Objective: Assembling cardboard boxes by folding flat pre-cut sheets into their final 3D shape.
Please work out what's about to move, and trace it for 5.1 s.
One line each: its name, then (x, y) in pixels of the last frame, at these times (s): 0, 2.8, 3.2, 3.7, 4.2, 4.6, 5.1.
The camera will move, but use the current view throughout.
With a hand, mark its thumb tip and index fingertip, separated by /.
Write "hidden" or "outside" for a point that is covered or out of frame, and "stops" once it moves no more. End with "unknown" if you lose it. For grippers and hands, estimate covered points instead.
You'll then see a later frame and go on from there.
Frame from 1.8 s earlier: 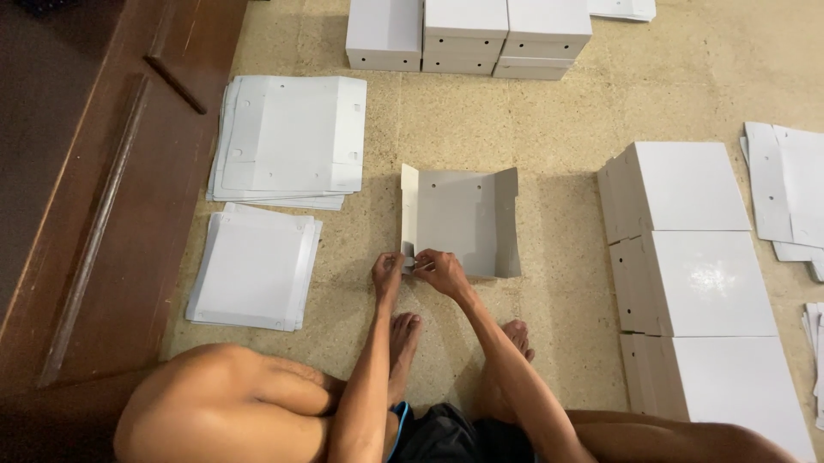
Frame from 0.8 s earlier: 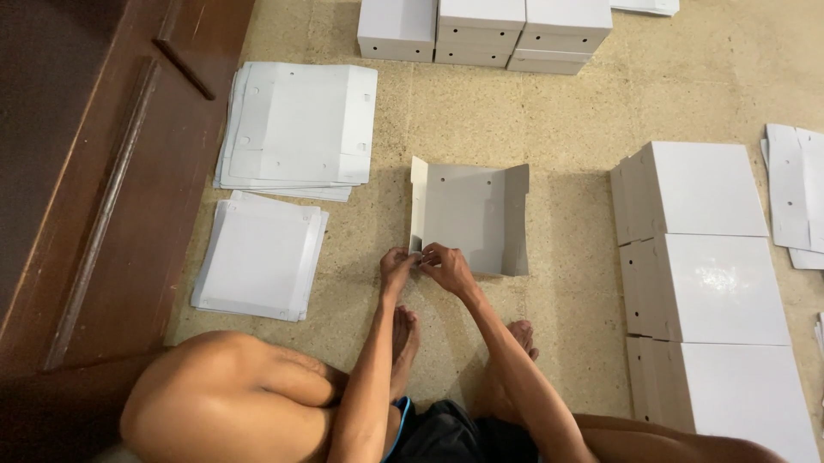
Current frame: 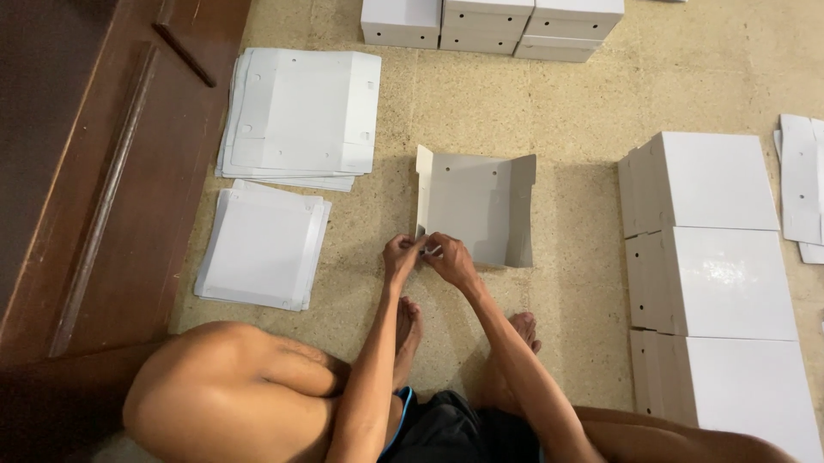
left hand: (424, 238)/(416, 243) (432, 248)/(426, 241) (433, 248)/(426, 243) (447, 247)/(436, 247) (447, 236)/(455, 236) (445, 232)/(447, 240) (446, 232)/(448, 239)
right hand: (422, 258)/(427, 247) (608, 288)/(621, 299) (446, 265)/(449, 243) (448, 260)/(451, 258) (508, 260)/(501, 257) (509, 260)/(505, 255) (503, 257)/(499, 254)

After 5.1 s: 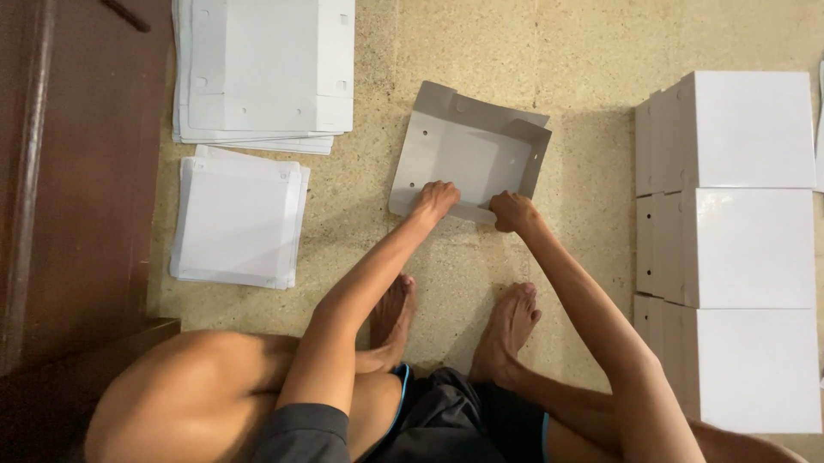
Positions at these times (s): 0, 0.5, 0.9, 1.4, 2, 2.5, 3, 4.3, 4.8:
white cardboard box with gray interior: (470, 158) (471, 156) (482, 155) (459, 158) (463, 178) stops
left hand: (443, 194)/(445, 202) (441, 188)/(443, 197) (435, 175)/(453, 158) (455, 215)/(461, 199) (445, 238)/(445, 232) (443, 240)/(443, 233) (445, 238)/(445, 236) stops
right hand: (504, 220)/(500, 216) (503, 214)/(499, 207) (470, 226)/(476, 223) (470, 233)/(474, 218) (484, 236)/(483, 230) (471, 244)/(473, 235) (463, 249)/(470, 238) (478, 244)/(480, 236) (463, 250)/(468, 240)

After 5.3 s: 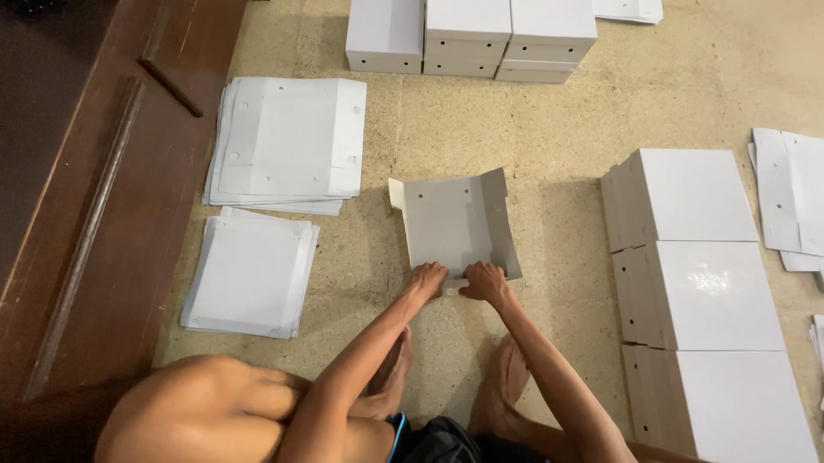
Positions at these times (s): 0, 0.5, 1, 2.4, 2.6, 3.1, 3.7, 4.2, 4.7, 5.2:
white cardboard box with gray interior: (457, 230) (454, 223) (456, 221) (449, 223) (449, 224) (449, 221) (450, 208) stops
left hand: (438, 282)/(440, 279) (459, 282)/(456, 264) (484, 278)/(465, 276) (484, 276)/(481, 272) (480, 278)/(479, 274) (479, 278)/(476, 274) (468, 266)/(471, 265) (468, 270)/(467, 263) (462, 272)/(463, 266) (462, 275)/(463, 267)
right hand: (460, 292)/(468, 280) (497, 235)/(496, 228) (497, 268)/(499, 269) (492, 271)/(488, 274) (490, 272)/(486, 276) (487, 279)/(485, 283) (470, 274)/(470, 280) (470, 272)/(472, 275) (468, 272)/(472, 272) (460, 268)/(463, 274)

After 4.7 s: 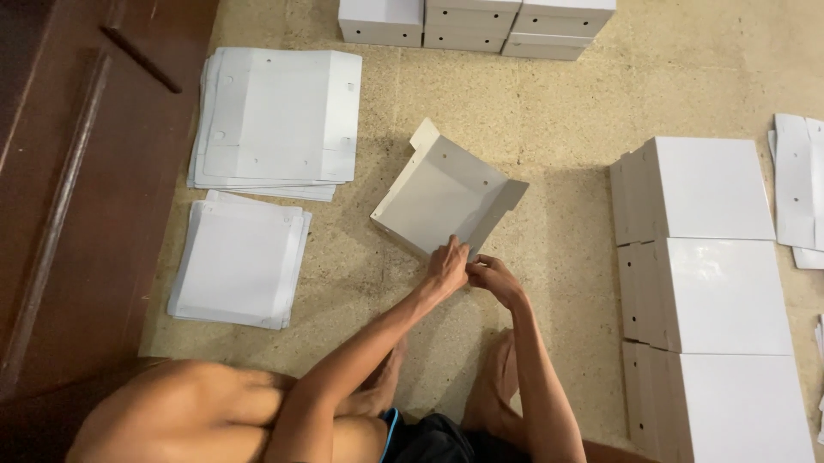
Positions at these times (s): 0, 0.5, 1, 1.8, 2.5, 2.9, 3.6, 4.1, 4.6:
white cardboard box with gray interior: (445, 199) (444, 198) (446, 200) (459, 228) (463, 233) (462, 233) (479, 216) (470, 219) (449, 188)
left hand: (459, 266)/(460, 259) (458, 267)/(459, 260) (457, 265)/(460, 262) (438, 270)/(435, 275) (435, 275)/(436, 272) (435, 277)/(437, 270) (415, 218)/(400, 199) (413, 230)/(398, 208) (418, 245)/(408, 235)
right hand: (465, 266)/(469, 266) (456, 262)/(459, 268) (457, 263)/(456, 266) (463, 282)/(458, 273) (477, 279)/(474, 269) (463, 281)/(463, 269) (444, 255)/(447, 236) (493, 250)/(535, 229) (488, 237)/(518, 230)

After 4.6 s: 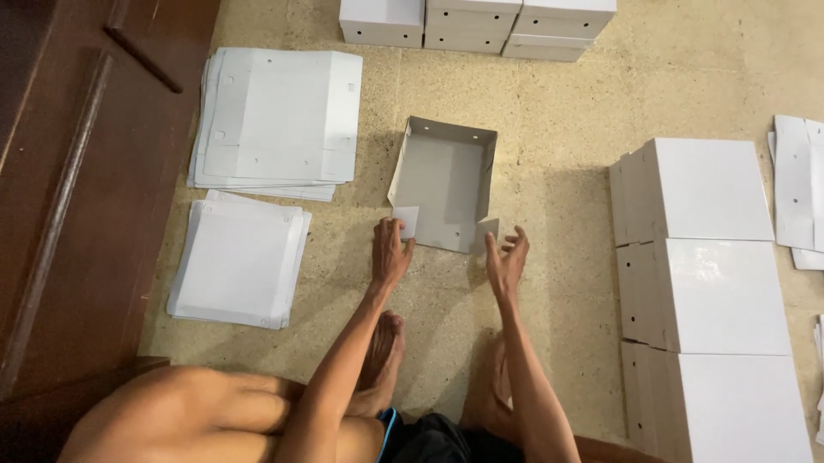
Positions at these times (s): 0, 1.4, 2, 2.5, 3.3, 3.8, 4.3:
white cardboard box with gray interior: (444, 184) (443, 188) (441, 189) (445, 201) (443, 221) (443, 226) (442, 233)
left hand: (414, 241)/(404, 231) (416, 259)/(407, 235) (415, 259)/(407, 235) (414, 260)/(406, 242) (400, 234)/(395, 240) (397, 236)/(393, 236) (390, 252)/(388, 240)
right hand: (484, 232)/(514, 225) (444, 272)/(457, 247) (445, 272)/(458, 245) (457, 268)/(464, 254) (486, 245)/(487, 253) (489, 252)/(491, 259) (479, 272)/(488, 270)

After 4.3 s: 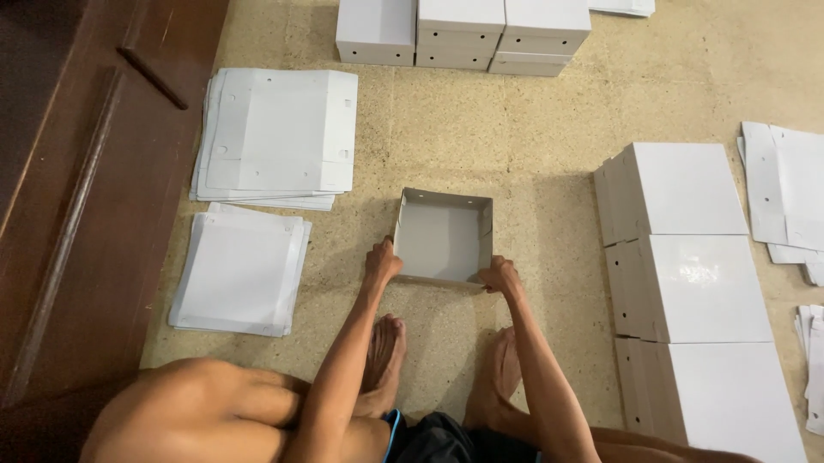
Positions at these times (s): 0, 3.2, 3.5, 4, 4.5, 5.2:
right hand: (477, 275)/(487, 274) (458, 274)/(449, 268) (461, 274)/(449, 270) (461, 274)/(450, 270) (458, 276)/(448, 271) (456, 279)/(454, 271)

